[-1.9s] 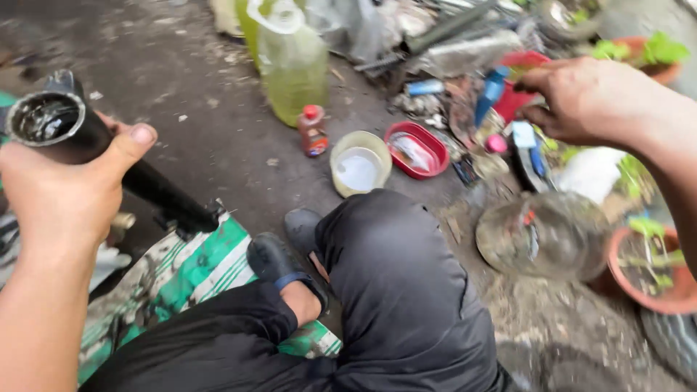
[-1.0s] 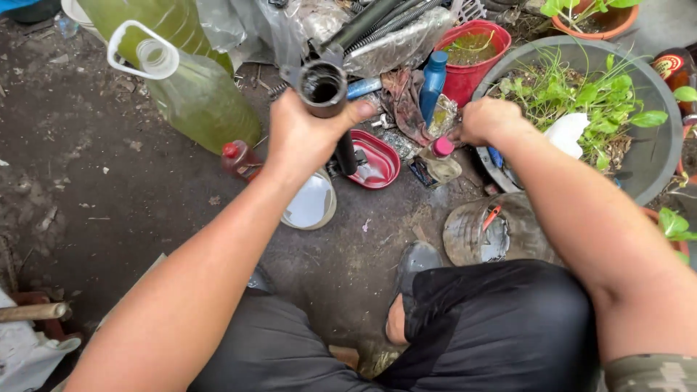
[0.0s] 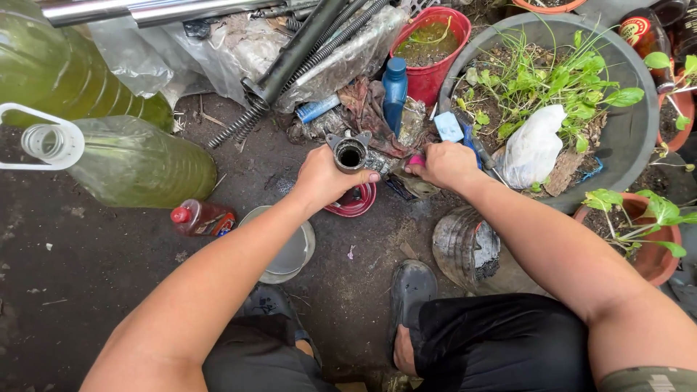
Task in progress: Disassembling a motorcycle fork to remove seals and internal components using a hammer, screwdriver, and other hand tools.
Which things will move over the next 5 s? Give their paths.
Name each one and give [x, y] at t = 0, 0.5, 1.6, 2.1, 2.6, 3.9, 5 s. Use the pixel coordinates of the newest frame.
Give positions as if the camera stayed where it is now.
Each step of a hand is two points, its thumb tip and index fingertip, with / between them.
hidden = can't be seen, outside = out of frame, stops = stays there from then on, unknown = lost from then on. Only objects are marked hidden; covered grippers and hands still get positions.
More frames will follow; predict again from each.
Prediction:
black fork outer tube: [350, 166] [349, 163] [345, 160] [345, 162] [350, 162] [356, 155] [367, 146]
small translucent oil bottle: [414, 184] [414, 184] [414, 184] [414, 184] [414, 184] [428, 162] [444, 129]
pink bottle cap: [416, 161] [412, 156] [409, 154] [445, 124] [466, 146] [487, 191] [487, 191]
left hand: [377, 182]/[353, 157] [377, 179]/[353, 158] [372, 178]/[350, 157] [375, 179]/[351, 160] [378, 180]/[356, 159] [371, 171]/[352, 152] [377, 164]/[362, 158]
right hand: [411, 170]/[428, 158] [406, 162]/[425, 154] [399, 161]/[423, 149] [443, 141]/[446, 121] [464, 160]/[473, 143] [442, 172]/[445, 165] [436, 135]/[460, 129]

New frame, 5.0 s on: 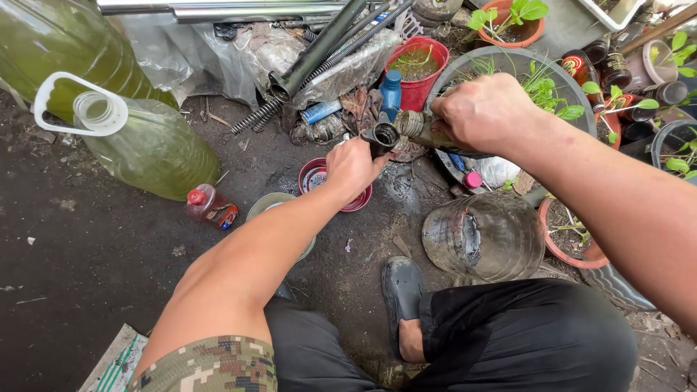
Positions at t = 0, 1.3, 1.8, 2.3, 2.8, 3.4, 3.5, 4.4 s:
black fork outer tube: [372, 146] [373, 145] [376, 143] [375, 142] [368, 135] [365, 151] [363, 145] [350, 159]
small translucent oil bottle: [438, 131] [455, 123] [488, 103] [481, 99] [476, 154] [470, 152] [460, 154] [405, 196]
left hand: [381, 161]/[367, 157] [377, 157]/[361, 148] [379, 159]/[361, 158] [378, 157]/[362, 155] [376, 142]/[358, 146] [370, 153]/[354, 152] [372, 153]/[356, 154] [364, 164]/[344, 164]
right hand: [437, 125]/[456, 120] [437, 118]/[453, 123] [423, 115]/[440, 128] [410, 120]/[432, 133] [499, 143]/[505, 128] [489, 145]/[494, 132] [477, 154]/[480, 138] [427, 201]/[420, 191]

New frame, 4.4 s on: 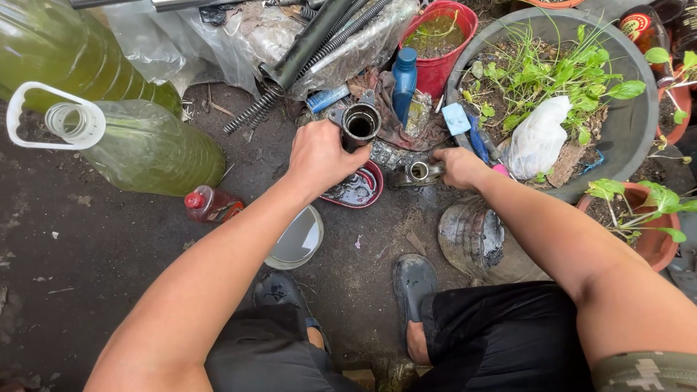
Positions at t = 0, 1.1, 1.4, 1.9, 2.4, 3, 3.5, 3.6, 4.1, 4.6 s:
black fork outer tube: [354, 139] [355, 213] [352, 222] [352, 220] [323, 178] [315, 156] [315, 149] [316, 146] [306, 131] [397, 103]
small translucent oil bottle: [417, 174] [395, 216] [392, 211] [393, 205] [402, 177] [411, 187] stops
red oval plastic tub: [352, 184] [352, 184] [352, 184] [352, 184] [352, 184] [352, 184] [326, 208] [326, 206] [331, 214] [469, 259]
left hand: [369, 145]/[347, 145] [353, 224]/[364, 198] [348, 239]/[367, 212] [347, 232]/[361, 207] [337, 184]/[322, 166] [331, 157]/[309, 157] [332, 148]/[307, 153] [331, 146]/[305, 151] [324, 126]/[303, 135] [417, 12]/[370, 18]
right hand: [443, 178]/[436, 166] [407, 217]/[404, 207] [409, 214]/[407, 205] [403, 208]/[407, 200] [413, 183]/[418, 175] [440, 179]/[448, 165] [356, 222]/[372, 226] [350, 219]/[362, 228] [372, 210]/[366, 214] [466, 180]/[452, 189]

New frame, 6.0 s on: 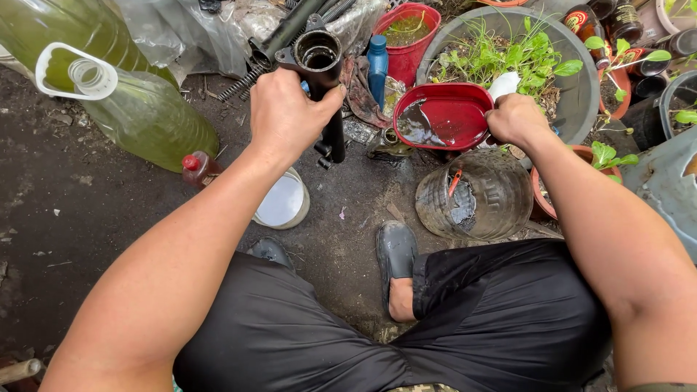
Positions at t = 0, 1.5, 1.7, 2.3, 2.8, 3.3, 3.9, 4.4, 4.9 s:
black fork outer tube: [325, 91] [333, 89] [334, 88] [339, 89] [340, 88] [341, 87] [342, 83] [329, 82] [302, 100]
red oval plastic tub: [444, 117] [446, 116] [446, 114] [446, 111] [441, 110] [436, 107] [431, 106] [430, 89] [341, 169]
left hand: [333, 89]/[321, 91] [345, 88]/[334, 90] [346, 88]/[337, 93] [351, 87]/[339, 94] [351, 88]/[343, 94] [350, 89]/[342, 95] [354, 85]/[342, 92] [345, 83]/[332, 81] [316, 96]/[295, 103]
right hand: [496, 116]/[496, 126] [494, 108]/[503, 115] [493, 107]/[500, 113] [492, 105]/[498, 106] [485, 104]/[490, 105] [475, 104]/[485, 105] [465, 105]/[474, 106] [478, 96]/[483, 103] [369, 189]/[368, 197]

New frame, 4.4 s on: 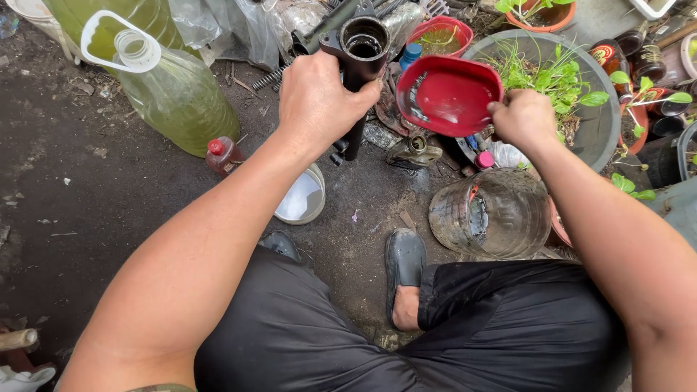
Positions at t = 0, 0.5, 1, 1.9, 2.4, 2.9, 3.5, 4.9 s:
black fork outer tube: [357, 79] [328, 95] [339, 103] [358, 124] [365, 117] [372, 110] stops
small translucent oil bottle: [414, 154] [414, 154] [409, 155] [463, 81] [455, 77] [459, 75] [475, 64] [514, 32]
red oval plastic tub: [449, 96] [352, 169] [343, 172] stops
left hand: [373, 81]/[360, 79] [343, 92]/[321, 97] [350, 108]/[333, 107] [375, 128]/[358, 116] [379, 126]/[363, 113] [380, 125]/[367, 109] [380, 126]/[367, 110] [376, 129]/[364, 112]
right hand: [496, 107]/[500, 114] [378, 191]/[376, 199] [427, 174]/[433, 149] [472, 76]/[469, 60] [468, 61]/[459, 52] [464, 50]/[472, 65] [453, 50]/[478, 77] [429, 66]/[454, 85]

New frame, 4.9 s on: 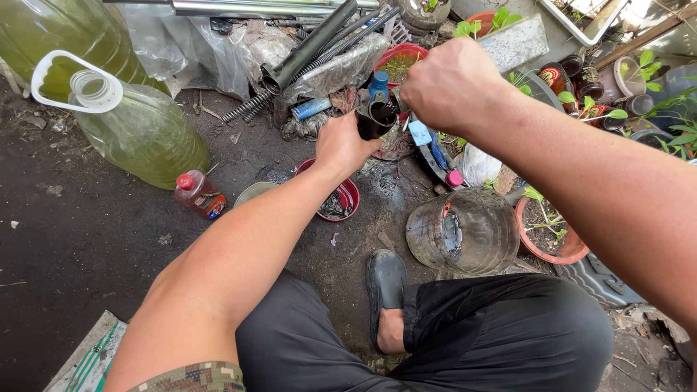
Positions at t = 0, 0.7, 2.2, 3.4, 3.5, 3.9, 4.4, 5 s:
black fork outer tube: [368, 130] [365, 135] [345, 149] [337, 146] [338, 146] [341, 141] [336, 145] [338, 147]
small translucent oil bottle: [490, 60] [444, 90] [394, 160] [406, 162] stops
left hand: [372, 147]/[361, 131] [372, 145]/[360, 133] [355, 151]/[343, 137] [337, 152]/[335, 131] [336, 151]/[334, 130] [339, 151]/[339, 128] [333, 156]/[333, 133] [338, 162]/[336, 138]
right hand: [420, 89]/[442, 105] [431, 94]/[441, 91] [409, 163]/[409, 154] [469, 157]/[470, 136] [507, 189]/[510, 165] [508, 273]/[512, 247] [464, 222]/[460, 223] [430, 225]/[430, 232]

